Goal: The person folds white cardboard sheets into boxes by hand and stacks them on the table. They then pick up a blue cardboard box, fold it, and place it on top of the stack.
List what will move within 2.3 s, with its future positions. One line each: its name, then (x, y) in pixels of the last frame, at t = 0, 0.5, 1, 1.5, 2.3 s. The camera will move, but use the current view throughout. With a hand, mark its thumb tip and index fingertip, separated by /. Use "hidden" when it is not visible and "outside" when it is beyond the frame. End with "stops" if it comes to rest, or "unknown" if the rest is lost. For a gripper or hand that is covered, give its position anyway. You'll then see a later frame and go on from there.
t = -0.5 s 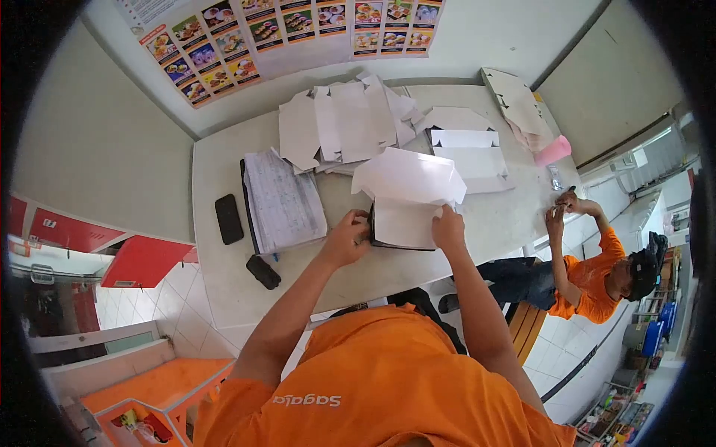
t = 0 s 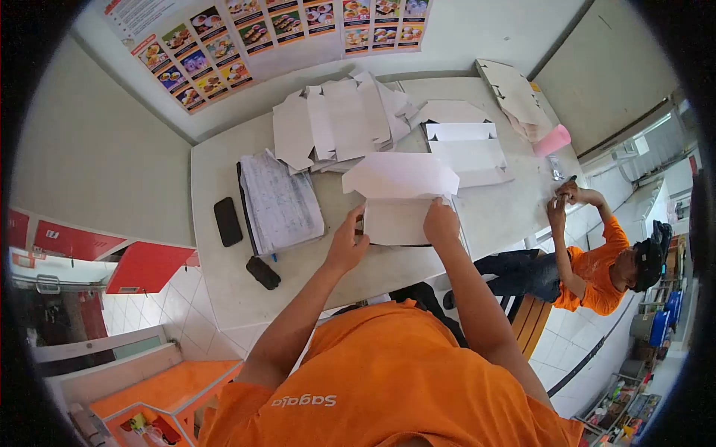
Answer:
white folded cardboard box with open lid: (399, 201) (400, 202) (396, 203) (383, 208) (383, 208)
flat cardboard box blank, blue outside and white inside: (463, 143) (463, 143) (460, 138) (473, 154) (483, 174)
left hand: (365, 230)/(364, 207) (375, 237)/(374, 206) (373, 245)/(370, 240) (376, 260)/(369, 257) (451, 291)/(462, 269)
right hand: (432, 208)/(438, 203) (473, 181)/(483, 173) (484, 185)/(472, 167) (478, 166)/(488, 161) (474, 179)/(487, 186)

